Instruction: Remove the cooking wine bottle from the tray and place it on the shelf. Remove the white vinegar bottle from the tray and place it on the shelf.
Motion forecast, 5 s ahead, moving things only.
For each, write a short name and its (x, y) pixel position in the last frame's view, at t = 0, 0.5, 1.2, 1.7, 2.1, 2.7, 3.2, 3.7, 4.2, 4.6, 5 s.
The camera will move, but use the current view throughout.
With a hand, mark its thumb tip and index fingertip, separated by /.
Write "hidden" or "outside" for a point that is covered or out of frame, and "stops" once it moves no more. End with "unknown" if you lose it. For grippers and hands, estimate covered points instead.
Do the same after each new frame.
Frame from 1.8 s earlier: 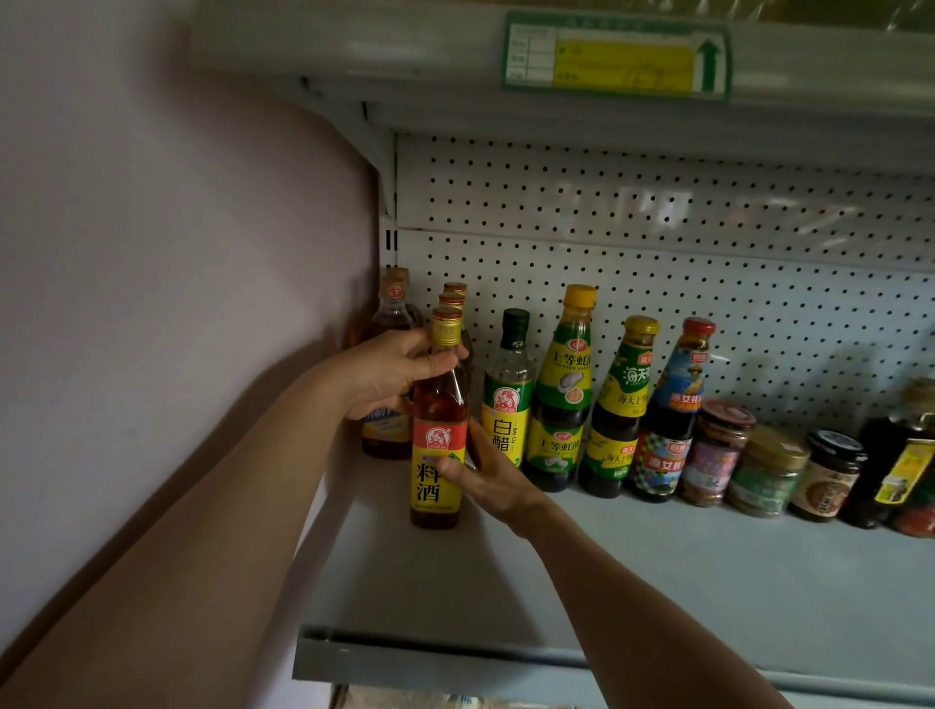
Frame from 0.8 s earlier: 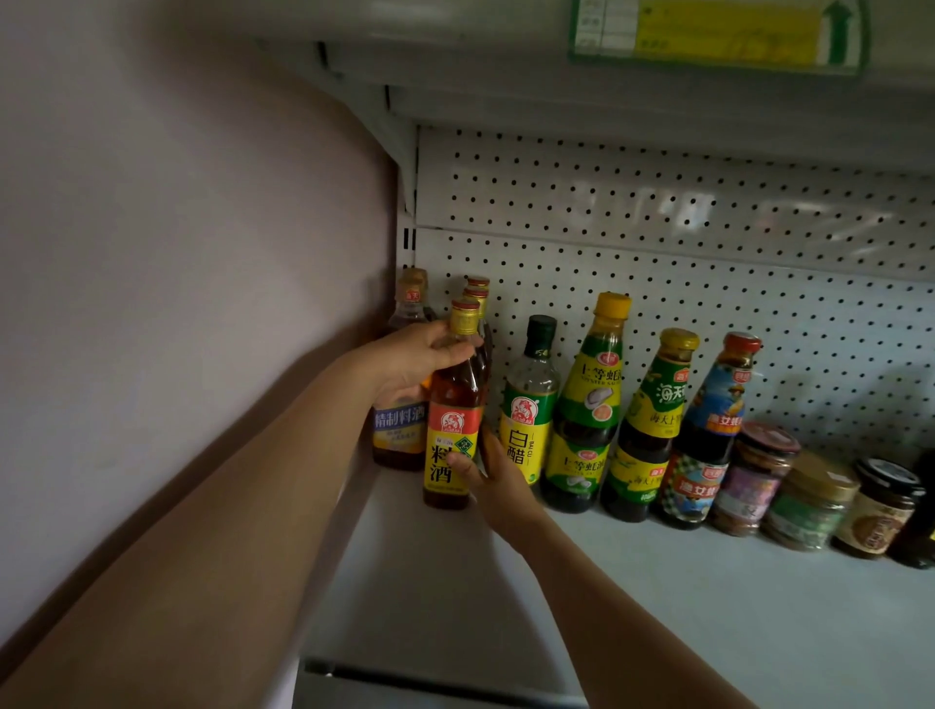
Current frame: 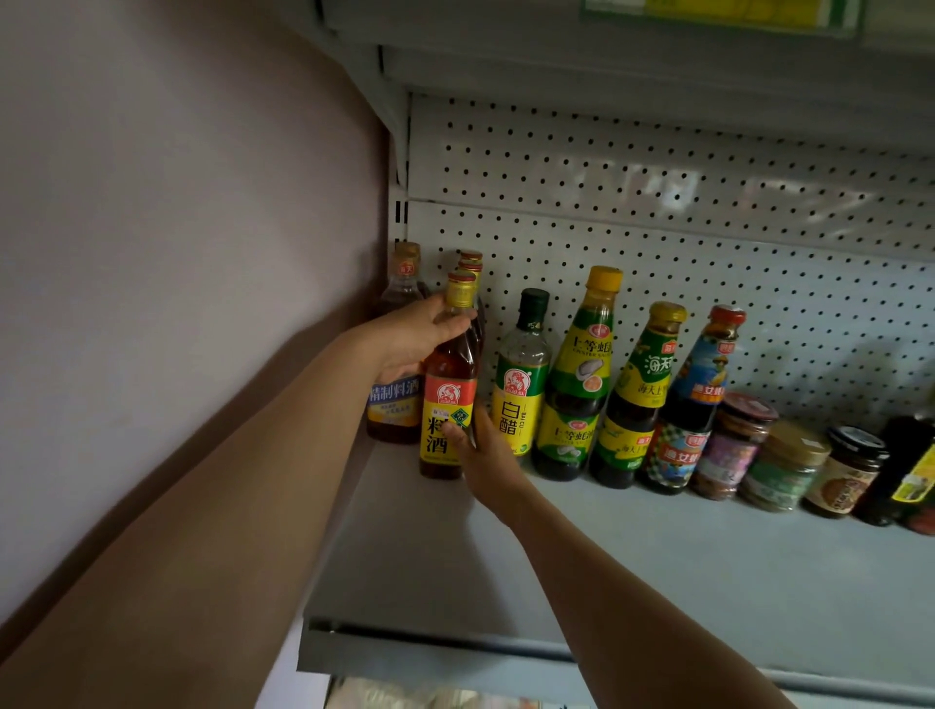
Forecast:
left hand: (468, 319)/(478, 309) (478, 318)/(450, 300) outside outside outside outside outside outside outside outside outside
right hand: (443, 425)/(453, 407) (529, 461)/(523, 472) outside outside outside outside outside outside outside outside outside

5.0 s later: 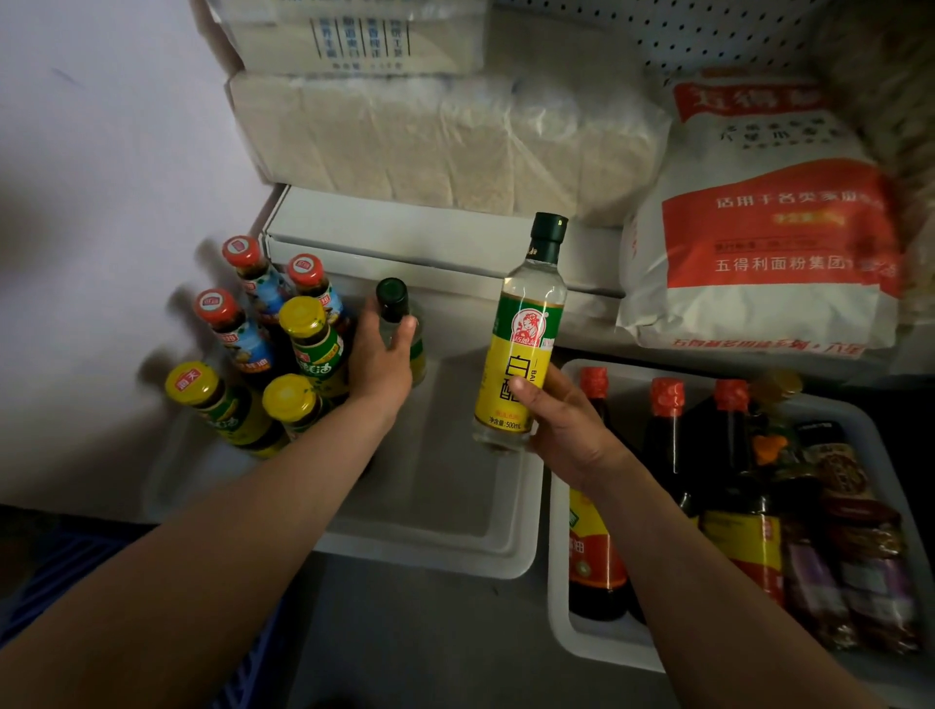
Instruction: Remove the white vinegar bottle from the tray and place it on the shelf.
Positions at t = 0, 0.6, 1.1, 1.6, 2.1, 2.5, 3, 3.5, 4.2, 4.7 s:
clear white vinegar bottle with green cap: (522, 339) (527, 340) (519, 327) (660, 353) hidden hidden hidden hidden hidden hidden
clear white vinegar bottle with green cap: (402, 336) (412, 338) (426, 336) (472, 318) hidden hidden hidden hidden hidden hidden
left hand: (407, 315)/(373, 291) (421, 319)/(401, 298) (431, 306)/(420, 300) (484, 216)/(462, 228) unknown
right hand: (511, 384)/(500, 362) (512, 377)/(497, 361) (508, 364)/(499, 354) (658, 407)/(602, 415) unknown

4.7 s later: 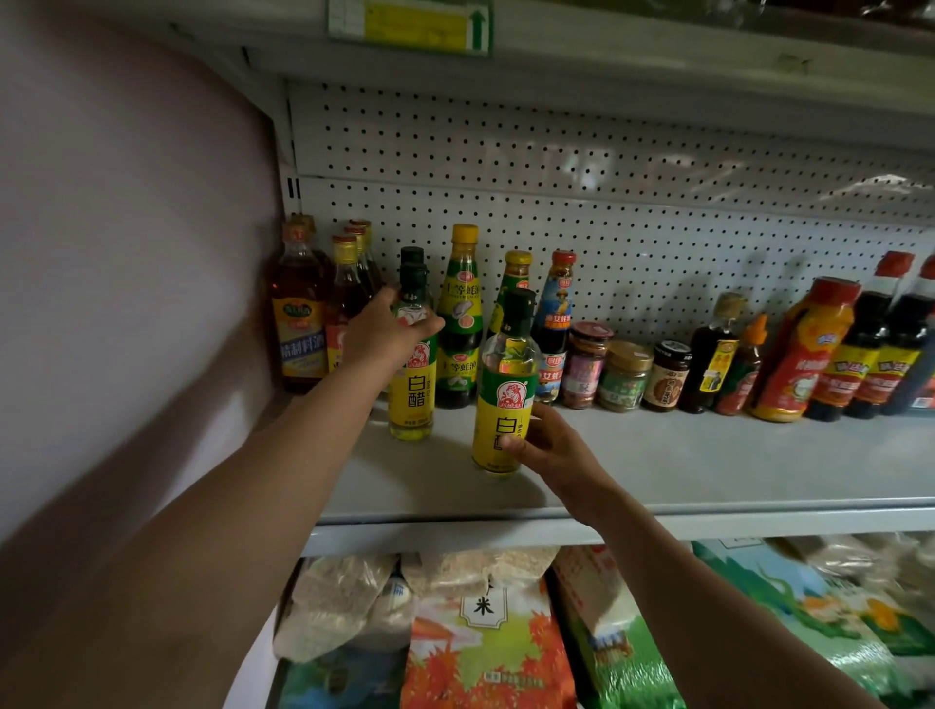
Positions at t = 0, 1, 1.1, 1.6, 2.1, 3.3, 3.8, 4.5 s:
clear white vinegar bottle with green cap: (508, 389) (415, 386) (413, 382) (410, 372) (409, 366) (404, 345) stops
left hand: (446, 316)/(394, 289) (429, 302)/(432, 274) (427, 302)/(430, 274) (421, 294)/(426, 269) (421, 288)/(424, 264) (412, 277)/(413, 255) (411, 278)/(414, 256) (414, 270)/(411, 251)
right hand: (501, 440)/(507, 412) (402, 429)/(423, 405) (401, 426)/(424, 402) (403, 416)/(421, 394) (405, 408)/(416, 387) (396, 384)/(408, 369) (394, 385)/(404, 368) (438, 223)/(445, 225)

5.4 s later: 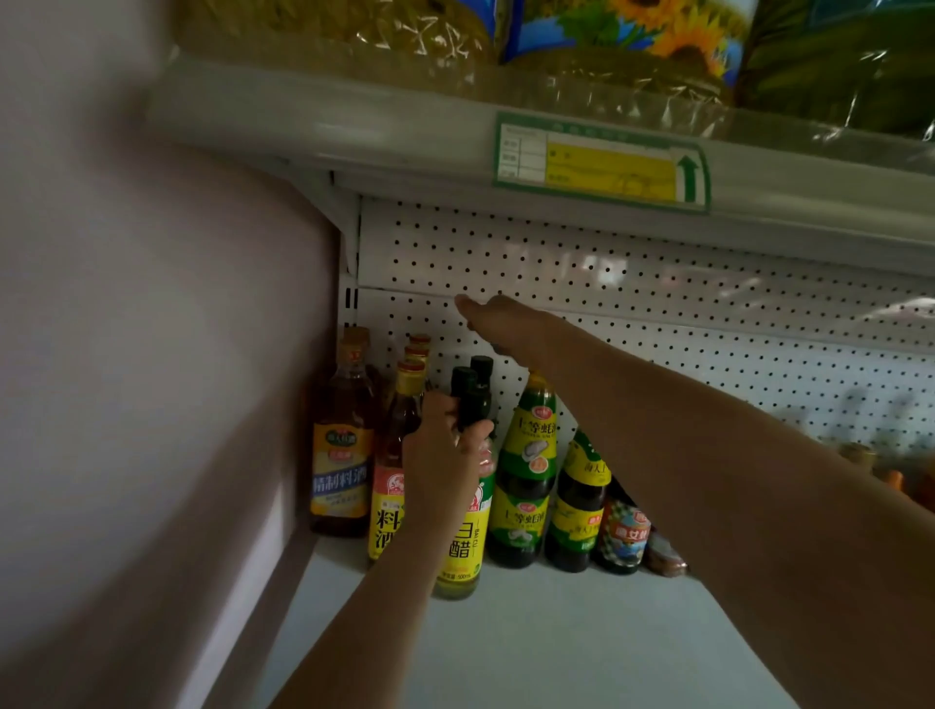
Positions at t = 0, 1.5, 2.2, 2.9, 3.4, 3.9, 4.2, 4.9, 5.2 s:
clear white vinegar bottle with green cap: (482, 374) (479, 376) (461, 373) (464, 373) (462, 365) stops
left hand: (486, 423)/(465, 411) (485, 419)/(466, 409) (489, 419)/(466, 409) (486, 422)/(461, 413) (472, 437)/(451, 410) (455, 547)/(423, 541) (457, 545)/(428, 544) (456, 592)/(419, 572) outside
right hand: (456, 298)/(474, 340) (466, 362)/(496, 356) (448, 359)/(475, 346) (443, 357)/(471, 365) (508, 513)/(502, 502) (475, 558)/(476, 533) (473, 554)/(478, 525) (506, 591)/(529, 561) outside/(603, 669)

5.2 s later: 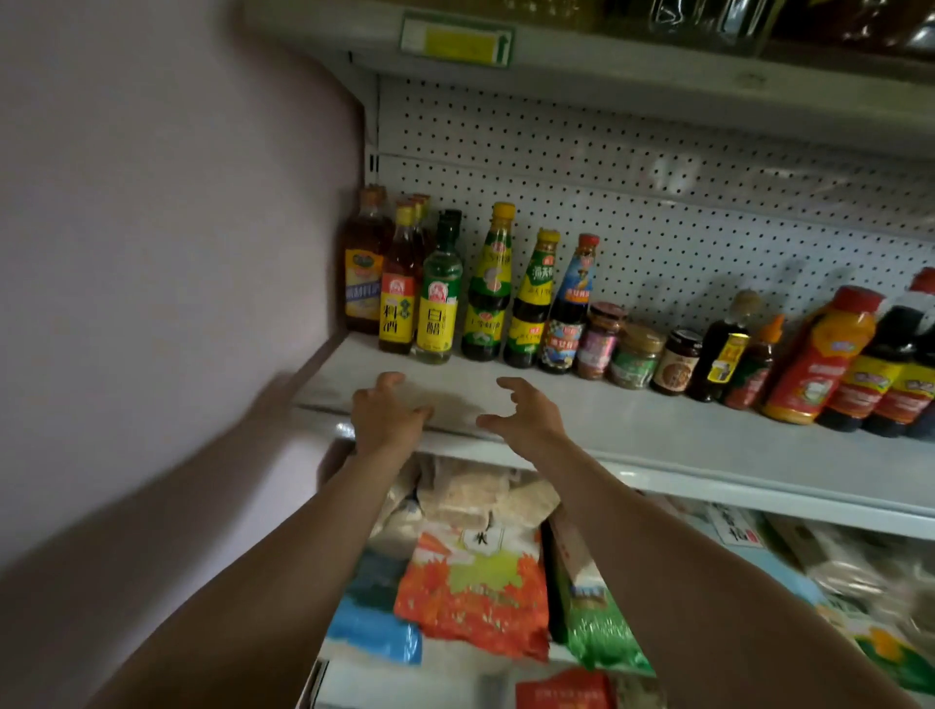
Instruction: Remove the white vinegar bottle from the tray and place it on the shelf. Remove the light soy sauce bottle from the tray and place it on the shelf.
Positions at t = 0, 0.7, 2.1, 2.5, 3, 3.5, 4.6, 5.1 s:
left hand: (431, 406)/(402, 377) outside/(380, 640) outside outside outside outside outside outside
right hand: (477, 416)/(500, 380) outside/(504, 621) outside outside outside outside outside outside

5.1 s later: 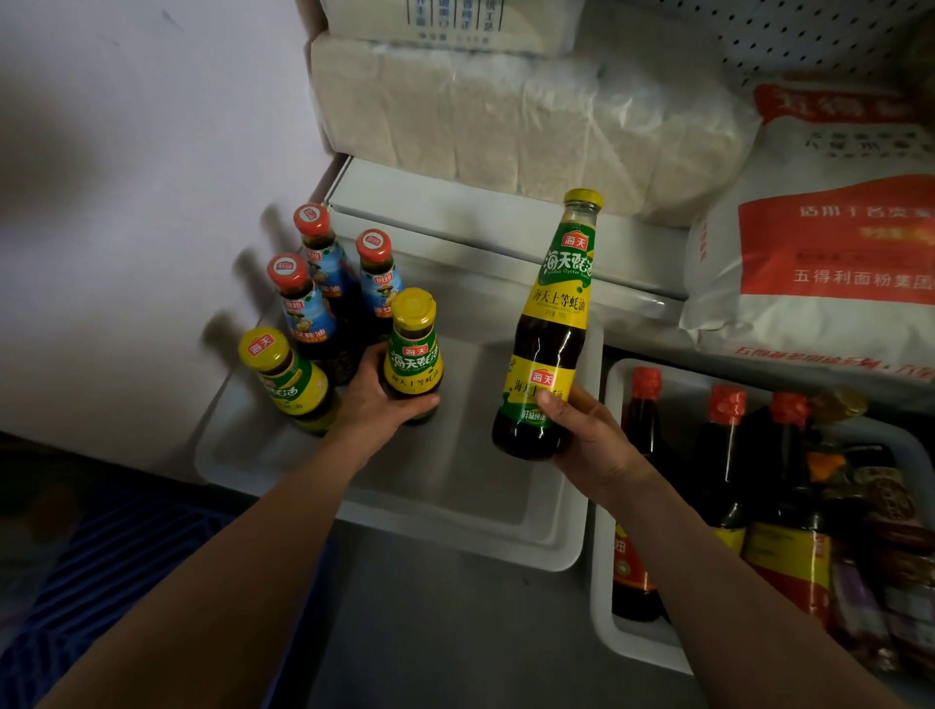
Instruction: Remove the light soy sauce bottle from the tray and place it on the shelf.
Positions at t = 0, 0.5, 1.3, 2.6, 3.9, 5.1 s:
dark sauce bottle with yellow cap and green-yellow label: (551, 332) (633, 367) hidden hidden hidden hidden
left hand: (439, 402)/(399, 346) (470, 405)/(435, 360) unknown
right hand: (531, 403)/(519, 377) (611, 471)/(573, 441) unknown

